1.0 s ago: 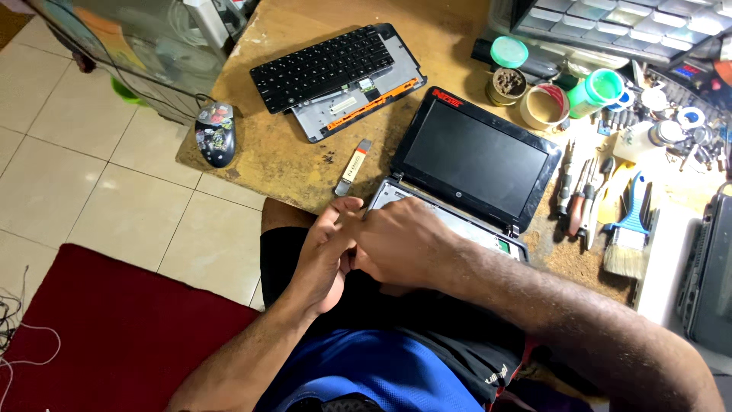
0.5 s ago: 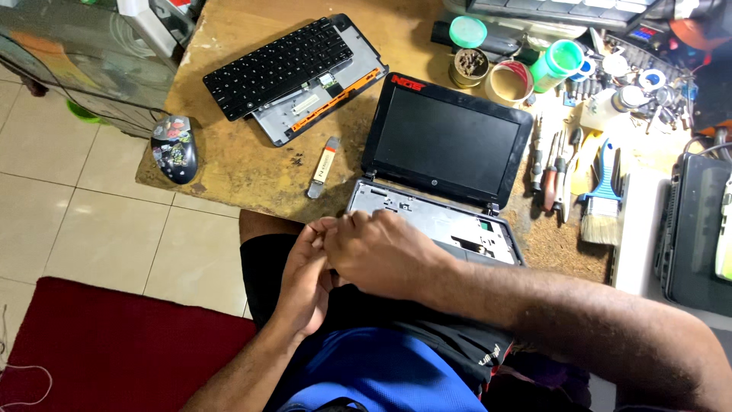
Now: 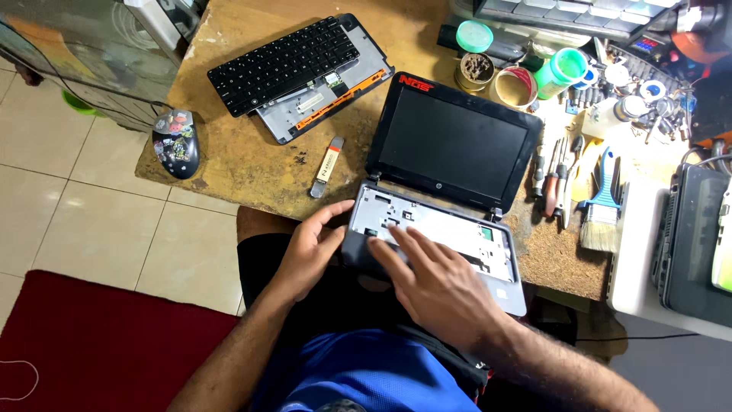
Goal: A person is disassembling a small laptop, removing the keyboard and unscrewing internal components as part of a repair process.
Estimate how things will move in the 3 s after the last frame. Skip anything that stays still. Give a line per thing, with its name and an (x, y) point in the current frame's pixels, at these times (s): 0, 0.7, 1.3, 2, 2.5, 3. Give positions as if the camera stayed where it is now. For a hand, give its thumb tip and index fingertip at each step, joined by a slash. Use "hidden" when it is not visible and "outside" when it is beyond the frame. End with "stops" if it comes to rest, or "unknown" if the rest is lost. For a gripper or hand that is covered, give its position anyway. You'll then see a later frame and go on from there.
gray laptop palm rest cover with silver keyboard tray: (435, 245) (460, 233) (441, 247) (457, 245) (450, 259) (450, 278)
left hand: (343, 226)/(353, 202) (366, 233)/(373, 210) (357, 231)/(364, 207) (357, 234)/(366, 219) (362, 243)/(367, 221) (371, 257)/(366, 226)
right hand: (402, 277)/(371, 241) (416, 255)/(391, 232) (438, 294)/(408, 262) (479, 268)/(445, 244) (472, 291)/(433, 255) (457, 307)/(426, 283)

